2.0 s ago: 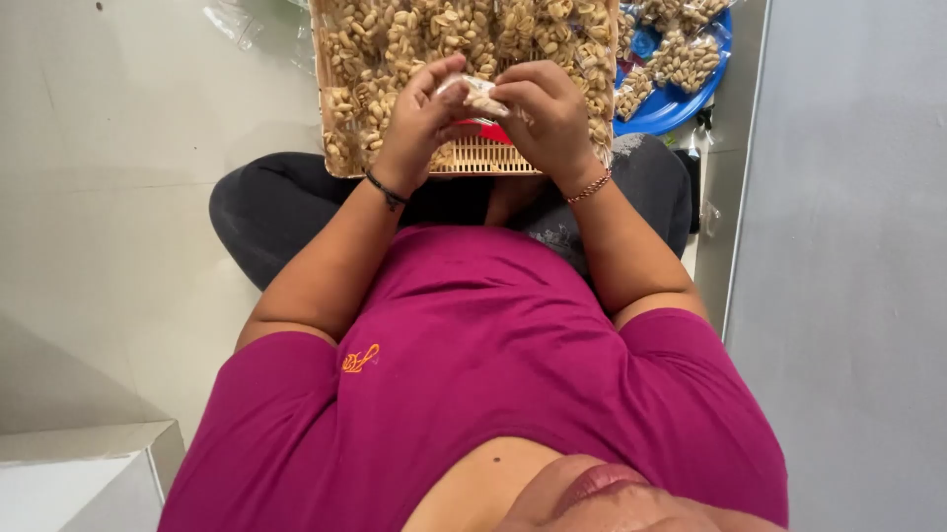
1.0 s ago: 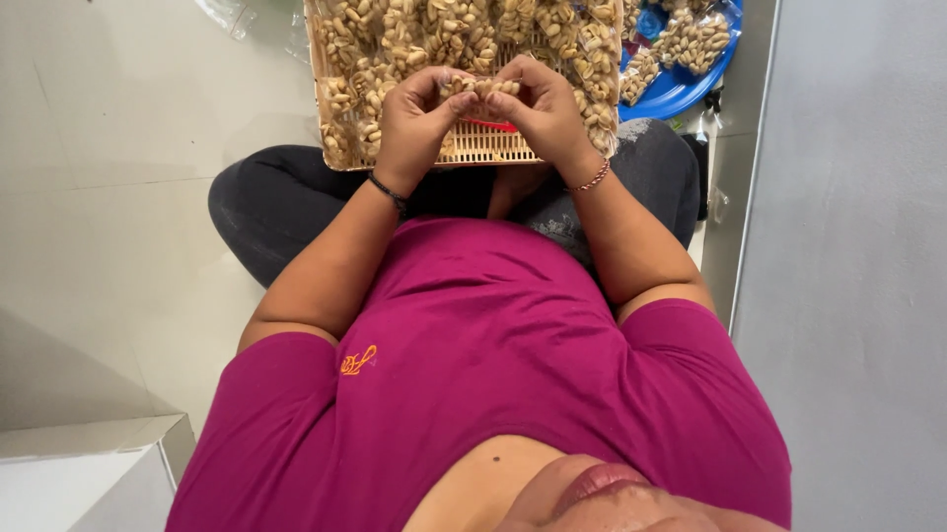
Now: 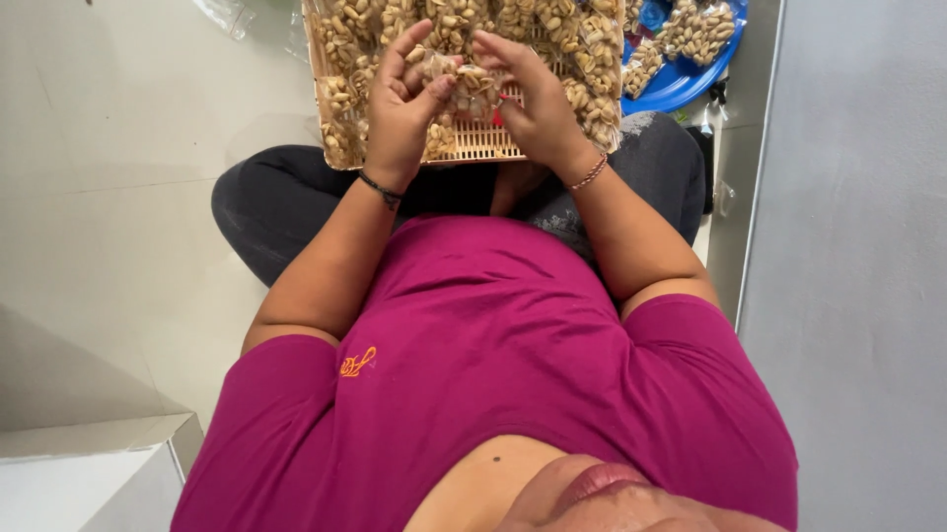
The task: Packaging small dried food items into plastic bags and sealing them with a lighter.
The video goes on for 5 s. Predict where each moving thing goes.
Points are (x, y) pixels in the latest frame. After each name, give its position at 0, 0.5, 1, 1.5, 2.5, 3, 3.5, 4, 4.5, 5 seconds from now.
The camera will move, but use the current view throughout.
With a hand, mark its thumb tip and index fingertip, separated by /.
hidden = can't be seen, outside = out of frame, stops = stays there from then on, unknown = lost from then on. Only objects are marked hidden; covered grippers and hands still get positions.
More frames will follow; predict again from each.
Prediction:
small clear bag of peanuts: (468, 89) (471, 86) (471, 77) (432, 81) (471, 99) (475, 61) (457, 76) (473, 79) (456, 75) (453, 91)
left hand: (449, 85)/(424, 23) (471, 102)/(461, 58) (467, 96)/(435, 36) (459, 98)/(422, 30) (459, 100)/(463, 84) (470, 97)/(459, 54) (454, 91)/(452, 61) (472, 110)/(448, 59) (449, 93)/(455, 70) (457, 104)/(460, 90)
right hand: (510, 104)/(480, 35) (483, 98)/(484, 84) (480, 94)/(487, 81) (463, 137)/(455, 98) (475, 115)/(477, 111) (480, 77)/(494, 63) (477, 101)/(474, 71) (488, 74)/(491, 85) (489, 75)/(492, 66) (470, 119)/(476, 99)

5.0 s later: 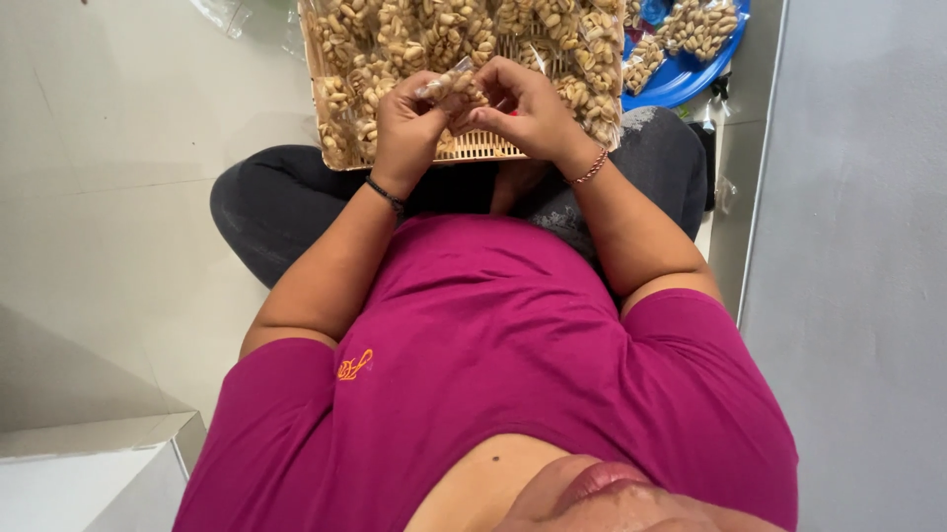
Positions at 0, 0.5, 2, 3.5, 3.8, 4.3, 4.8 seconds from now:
small clear bag of peanuts: (453, 89) (453, 84) outside hidden (634, 19) stops
small clear bag of peanuts: hidden hidden (532, 0) (493, 32) (494, 71) (471, 88) (482, 66)
left hand: (458, 102)/(460, 87) (440, 83)/(408, 38) (297, 111)/(211, 83) (288, 124)/(230, 91) (450, 126)/(368, 28) (492, 104)/(487, 67) (464, 81)/(456, 52)
right hand: (471, 117)/(476, 96) (472, 89)/(487, 82) outside (504, 19)/(511, 24) (507, 65)/(518, 63) (495, 93)/(499, 80) (500, 69)/(503, 71)

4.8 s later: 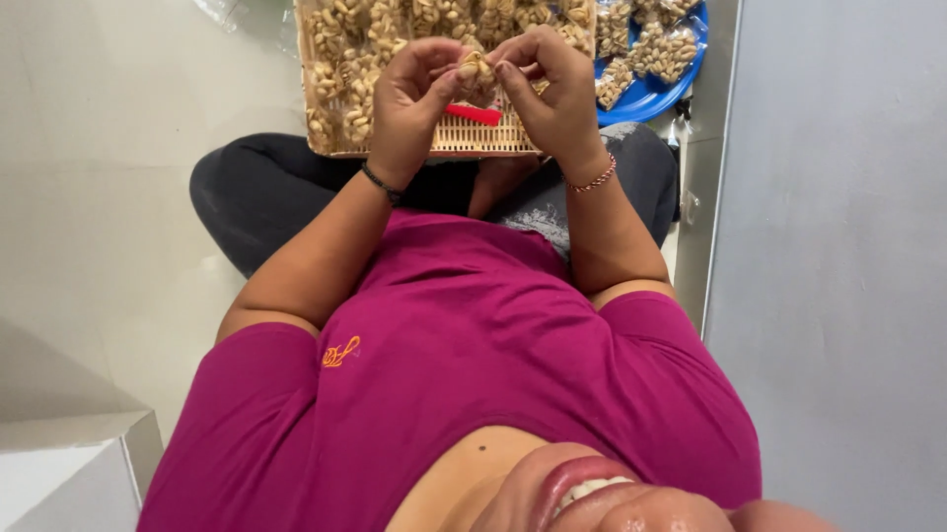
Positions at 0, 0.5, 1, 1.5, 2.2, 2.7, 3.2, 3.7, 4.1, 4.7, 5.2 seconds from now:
small clear bag of peanuts: (475, 74) (475, 83) (468, 88) (472, 116) (471, 124) (477, 136) (440, 112) (468, 109) (461, 118) (467, 119) (474, 121)
left hand: (465, 78)/(459, 50) (460, 77)/(450, 44) (459, 69)/(457, 68) (458, 80)/(463, 75) (449, 88)/(457, 75) (454, 103)/(457, 97) (427, 79)/(420, 48) (467, 99)/(459, 55) (463, 95)/(460, 96) (451, 89)/(454, 78) (462, 94)/(462, 82)
right hand: (500, 69)/(504, 71) (495, 65)/(504, 68) (484, 87)/(488, 60) (487, 86)/(494, 78) (488, 86)/(483, 78) (489, 110)/(489, 108) (522, 83)/(512, 50) (485, 81)/(485, 80) (468, 105)/(473, 93) (480, 96)/(486, 95) (483, 90)/(480, 79)

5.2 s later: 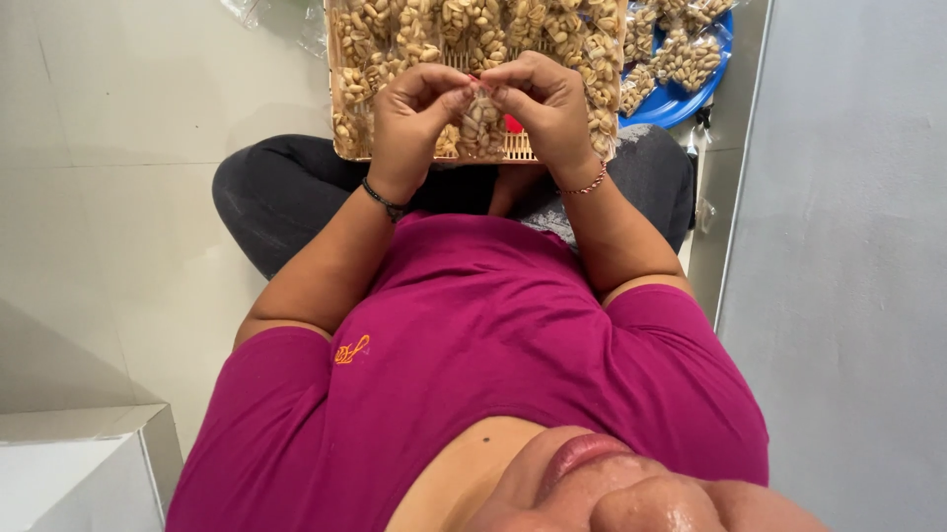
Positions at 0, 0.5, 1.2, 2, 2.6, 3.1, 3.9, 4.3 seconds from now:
small clear bag of peanuts: (481, 121) (485, 118) (485, 125) (473, 113) (472, 109) (457, 103) (447, 100) (426, 78)
small red stapler: (511, 120) (511, 120) (511, 120) (511, 120) (511, 120) (511, 120) (511, 120) (492, 103)
left hand: (468, 95)/(467, 84) (467, 83)/(471, 75) (451, 92)/(466, 86) (474, 93)/(472, 62) (474, 83)/(480, 79) (453, 68)/(464, 73) (460, 80)/(458, 76) (433, 69)/(435, 61)
right hand: (489, 91)/(486, 80) (508, 85)/(503, 76) (505, 87)/(497, 91) (494, 97)/(494, 93) (488, 86)/(491, 91) (484, 91)/(489, 93) (478, 90)/(495, 95) (483, 124)/(500, 73)

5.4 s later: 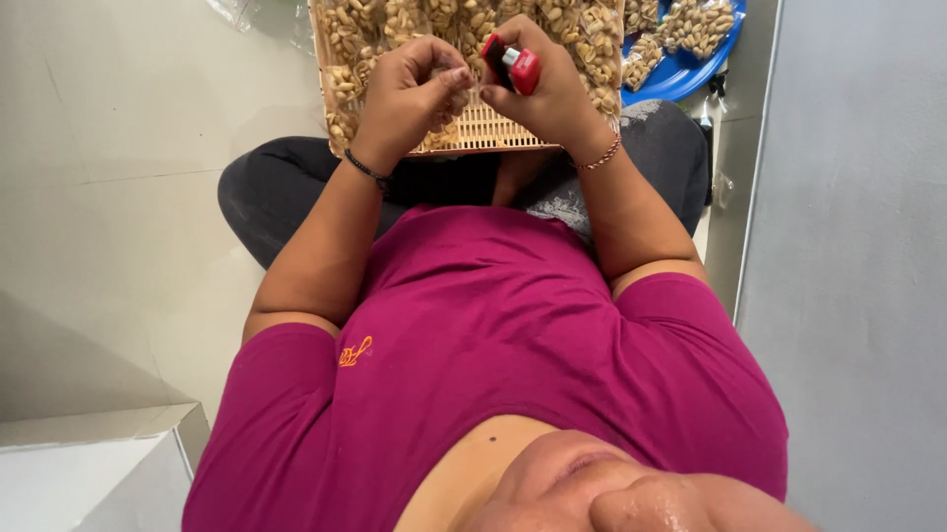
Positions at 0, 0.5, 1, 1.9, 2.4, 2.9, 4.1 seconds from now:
small clear bag of peanuts: (448, 100) (447, 93) (463, 97) (469, 97) (469, 95) (474, 105) (457, 101)
small red stapler: (512, 65) (536, 93) (518, 103) (512, 118) (505, 124) hidden (526, 86)
left hand: (464, 76)/(462, 75) (463, 92)/(466, 87) (478, 93)/(481, 89) (478, 104)/(489, 100) (478, 105)/(487, 100) (488, 110)/(495, 107) (471, 79)/(476, 56)
right hand: (485, 95)/(491, 55) (529, 116)/(512, 78) (498, 127)/(503, 91) (486, 112)/(498, 113) (479, 113)/(503, 111) (488, 100)/(507, 115) (499, 104)/(500, 97)

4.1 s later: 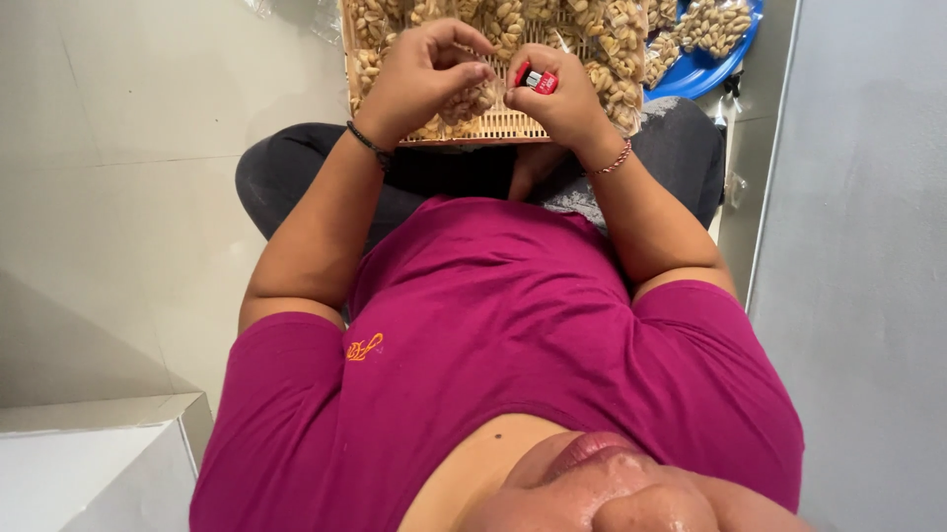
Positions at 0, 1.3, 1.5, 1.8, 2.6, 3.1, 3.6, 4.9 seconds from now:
small clear bag of peanuts: (468, 96) (468, 113) (464, 112) (464, 106) (479, 121) (481, 125) (485, 131) (491, 132)
small red stapler: (539, 81) (539, 74) (539, 84) (540, 179) (533, 115) (528, 121) (534, 128) (538, 121)
left hand: (482, 74)/(488, 51) (482, 81)/(488, 85) (480, 83)/(484, 82) (477, 75)/(483, 76) (493, 109)/(502, 98) (490, 109)/(500, 99) (489, 111)/(500, 99) (497, 111)/(503, 109)
right hand: (510, 100)/(511, 93) (508, 93)/(516, 80) (515, 105)/(523, 85) (553, 152)/(499, 135) (517, 134)/(529, 93) (509, 138)/(522, 101) (525, 148)/(517, 104) (529, 135)/(527, 104)

